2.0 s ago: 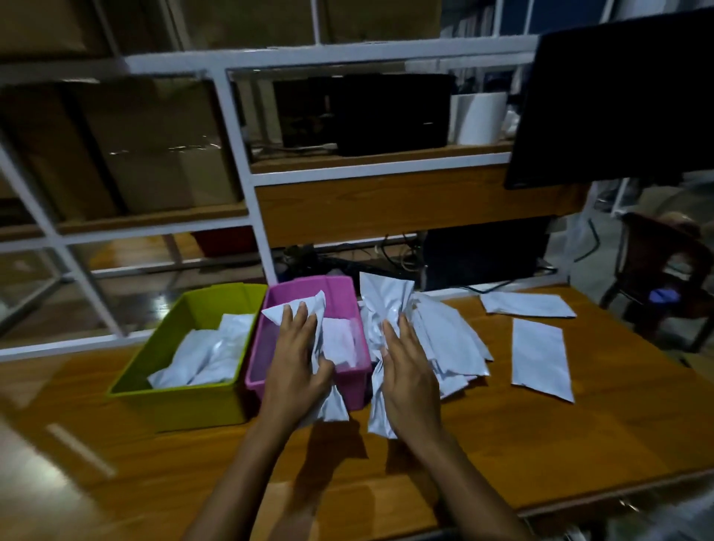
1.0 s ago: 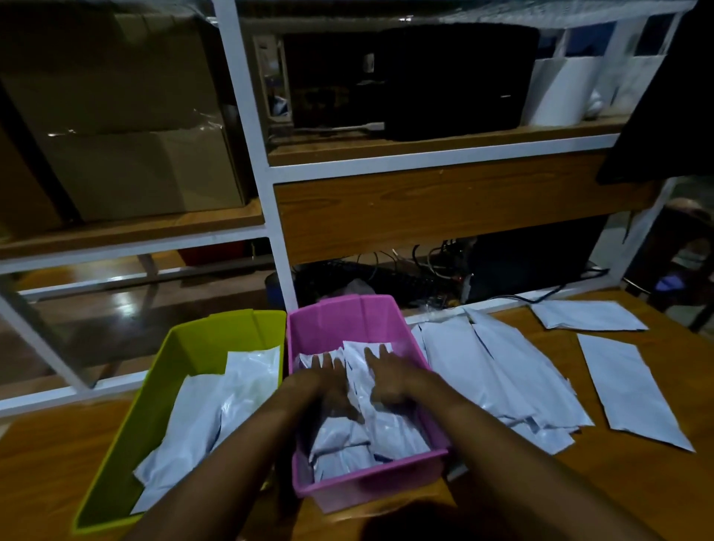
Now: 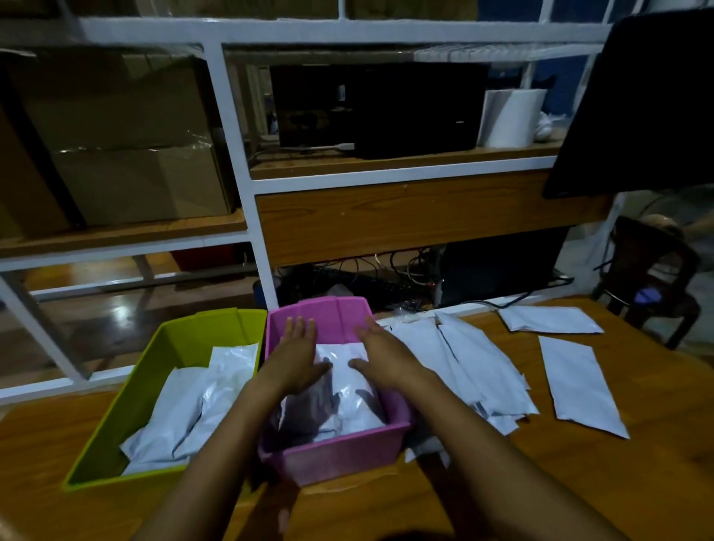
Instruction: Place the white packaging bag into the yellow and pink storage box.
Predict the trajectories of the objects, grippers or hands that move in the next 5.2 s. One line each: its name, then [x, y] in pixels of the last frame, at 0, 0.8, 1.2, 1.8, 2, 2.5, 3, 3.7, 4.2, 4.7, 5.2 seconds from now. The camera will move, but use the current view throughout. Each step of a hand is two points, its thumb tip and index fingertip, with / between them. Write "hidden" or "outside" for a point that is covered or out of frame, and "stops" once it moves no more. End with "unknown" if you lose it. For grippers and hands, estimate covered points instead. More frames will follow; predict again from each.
white packaging bag: [424, 348] [424, 348] [424, 348] [434, 367] [434, 367] [448, 342] [474, 375] [246, 414] [160, 380] [180, 401] [184, 402]
white packaging bag: [469, 363] [469, 363] [469, 363] [480, 369] [474, 373] [502, 354] [573, 396] [361, 436] [198, 378] [231, 399] [224, 400]
left hand: [331, 360]/[309, 314] [495, 412]/[468, 364] [452, 337]/[434, 333] [464, 348]/[442, 333] [455, 342]/[439, 335] [462, 330]/[459, 314] [495, 363]/[490, 329] [260, 411]/[261, 361] [166, 361]/[177, 344] [192, 374]/[193, 360] [191, 385]/[193, 376]
right hand: [349, 360]/[351, 322] [544, 431]/[544, 389] [508, 360]/[508, 336] [473, 350]/[466, 337] [465, 360]/[461, 346] [496, 342]/[493, 320] [564, 373]/[560, 339] [351, 409]/[352, 360] [204, 354]/[206, 322] [215, 394]/[230, 365] [210, 389]/[229, 359]

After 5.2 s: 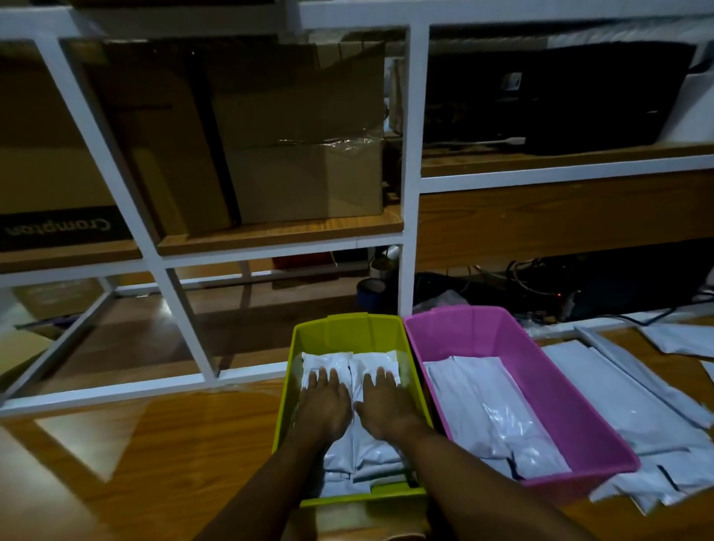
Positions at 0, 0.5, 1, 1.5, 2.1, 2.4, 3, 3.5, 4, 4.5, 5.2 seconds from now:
white packaging bag: [327, 411] [314, 398] stops
white packaging bag: [608, 396] [608, 396] [608, 396] [608, 396] [618, 392] [622, 392] outside outside outside [481, 412] [459, 394]
white packaging bag: [710, 370] [710, 370] [710, 370] [710, 370] outside outside outside outside outside [565, 393] [500, 394]
left hand: [344, 395]/[332, 383] [392, 366]/[376, 327] [670, 435]/[617, 377] outside/[682, 357] [642, 376]/[592, 354] [633, 377]/[607, 355] [707, 368]/[696, 335] outside [641, 520]/[619, 448] [478, 383]/[480, 343] [481, 371]/[449, 349]
right hand: [358, 400]/[369, 367] [432, 389]/[437, 349] outside outside outside outside outside outside outside [561, 383]/[545, 344] [475, 385]/[479, 367]

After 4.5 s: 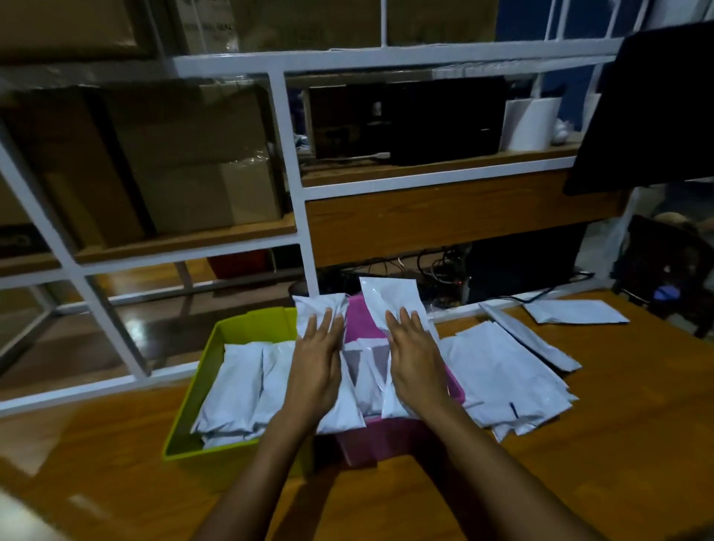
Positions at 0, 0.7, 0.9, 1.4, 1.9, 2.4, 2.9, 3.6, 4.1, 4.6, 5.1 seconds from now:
white packaging bag: [326, 363] [351, 366] [353, 369] [352, 361] stops
white packaging bag: [399, 346] [391, 365] [391, 369] [398, 362] stops
white packaging bag: hidden hidden hidden hidden hidden [502, 368] [481, 380] [500, 375] [510, 335] [508, 356] [398, 472]
white packaging bag: [531, 338] [531, 338] [531, 338] [531, 338] [531, 338] [531, 338] [535, 335] [557, 349] [580, 322] [593, 352] [536, 452]
left hand: [332, 343]/[340, 315] [372, 346]/[351, 332] [370, 352]/[351, 334] [352, 321]/[342, 309] [434, 338]/[421, 311] [503, 336]/[480, 317] [489, 355]/[471, 347] [519, 350]/[492, 338] [519, 319]/[505, 300] [522, 339]/[511, 307] [421, 458]/[400, 408]
right hand: [392, 337]/[390, 311] [365, 358]/[380, 346] [367, 362]/[382, 350] [388, 335]/[386, 312] [492, 348]/[493, 322] [563, 338]/[557, 321] [539, 356]/[524, 335] [561, 349]/[544, 330] [592, 325]/[578, 300] [600, 357]/[601, 321] [541, 444]/[530, 400]

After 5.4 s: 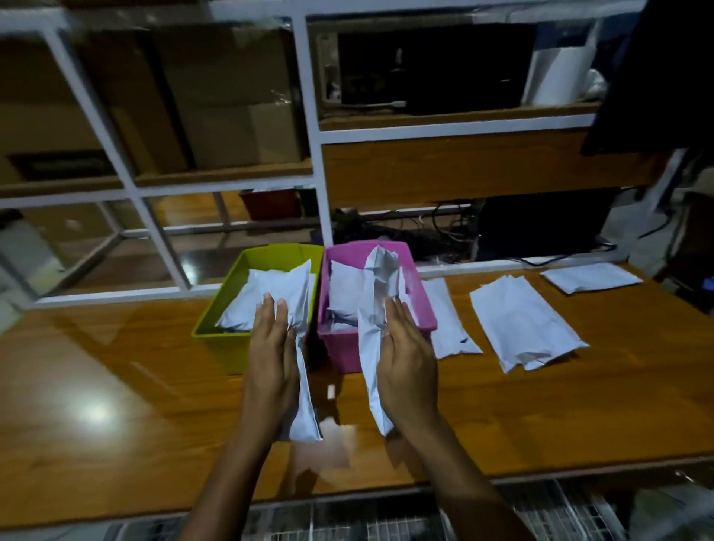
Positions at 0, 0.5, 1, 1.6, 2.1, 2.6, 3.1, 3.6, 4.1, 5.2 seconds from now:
white packaging bag: [295, 348] [246, 275] [252, 308] [257, 311] [243, 300] stops
white packaging bag: [379, 335] [276, 257] [282, 299] [290, 301] stops
white packaging bag: [448, 320] [448, 320] [448, 320] [448, 320] [448, 320] [448, 320] [448, 320] [446, 312] [445, 315] [443, 293]
white packaging bag: hidden hidden hidden hidden hidden [509, 317] [509, 317] [503, 323] [499, 331] [505, 289]
left hand: [292, 329]/[281, 297] [244, 256]/[244, 235] [254, 279]/[257, 277] [264, 282]/[264, 274] [261, 262]/[259, 243] [407, 342]/[401, 312] [496, 312]/[487, 288] [461, 307]/[447, 288] [455, 312]/[448, 291] [446, 291]/[439, 258]
right hand: [386, 329]/[388, 298] [283, 253]/[293, 226] [276, 301]/[290, 279] [278, 303]/[295, 284] [290, 276]/[306, 243] [473, 359]/[488, 322] [537, 321]/[546, 297] [490, 310]/[496, 291] [492, 329]/[491, 321] [507, 285]/[500, 264]

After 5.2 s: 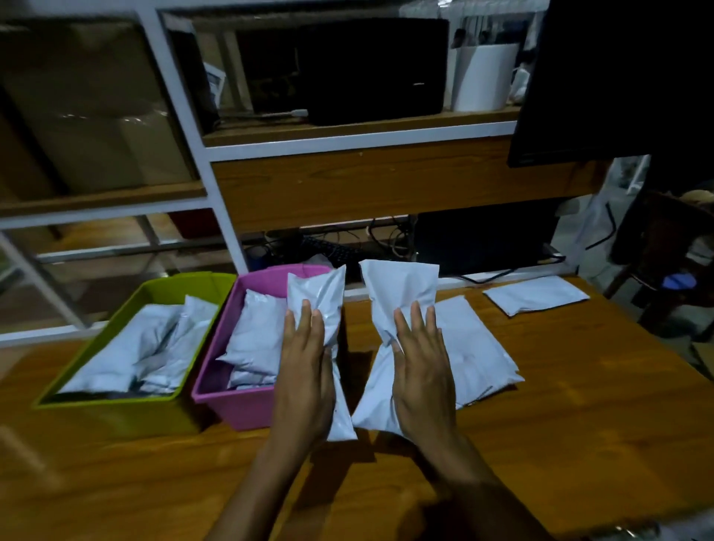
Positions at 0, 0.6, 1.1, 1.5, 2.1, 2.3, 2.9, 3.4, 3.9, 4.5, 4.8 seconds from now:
white packaging bag: [321, 351] [247, 323] [255, 326] stops
white packaging bag: [396, 344] [288, 317] [308, 338] stops
white packaging bag: [469, 351] [469, 351] [469, 351] [469, 351] [469, 351] [469, 351] [429, 365] [415, 356] [416, 347] [265, 407] [107, 368]
white packaging bag: hidden [473, 337] [473, 337] [473, 337] [473, 337] [473, 337] [463, 343] [468, 341] [482, 334] [361, 385] [220, 341]
left hand: [328, 347]/[319, 307] [256, 316]/[254, 311] [272, 311]/[264, 289] [257, 293]/[257, 281] [400, 362]/[386, 326] [432, 348]/[412, 323] [439, 333]/[415, 318] [418, 341]/[410, 329] [405, 336]/[407, 299] [267, 373]/[264, 331] [123, 340]/[124, 303]
right hand: [397, 339]/[397, 309] [291, 306]/[294, 284] [293, 333]/[304, 313] [293, 315]/[302, 288] [473, 375]/[489, 333] [496, 350]/[504, 318] [459, 330]/[456, 309] [449, 339]/[446, 315] [479, 326]/[474, 296] [360, 367]/[361, 323] [225, 330]/[224, 288]

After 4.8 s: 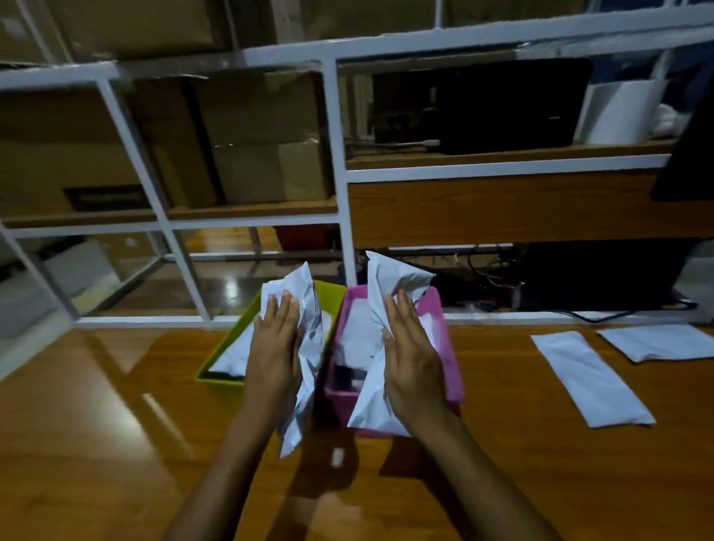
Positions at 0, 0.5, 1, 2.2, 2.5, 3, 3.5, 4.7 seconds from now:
white packaging bag: [292, 351] [258, 336] [264, 342] [280, 334] [280, 334] hidden hidden hidden
white packaging bag: [390, 340] [297, 323] [309, 344] [309, 342] [309, 342] hidden hidden hidden
white packaging bag: [591, 379] [591, 379] [591, 379] [591, 379] [591, 379] [591, 379] [589, 376] [587, 402]
white packaging bag: [658, 342] [658, 342] [658, 342] [658, 342] [658, 342] [658, 342] [653, 352] [650, 433]
left hand: [296, 330]/[295, 298] [269, 310]/[270, 318] [279, 323]/[280, 310] [512, 426]/[498, 370] [569, 414]/[549, 370] [590, 336]/[569, 315] [598, 355]/[576, 343] [600, 388]/[592, 371]
right hand: [388, 331]/[389, 293] [300, 315]/[298, 291] [296, 334]/[312, 318] [582, 463]/[619, 410] [654, 450]/[684, 413] [690, 367]/[706, 348] [646, 329]/[659, 320] [656, 418]/[653, 388]

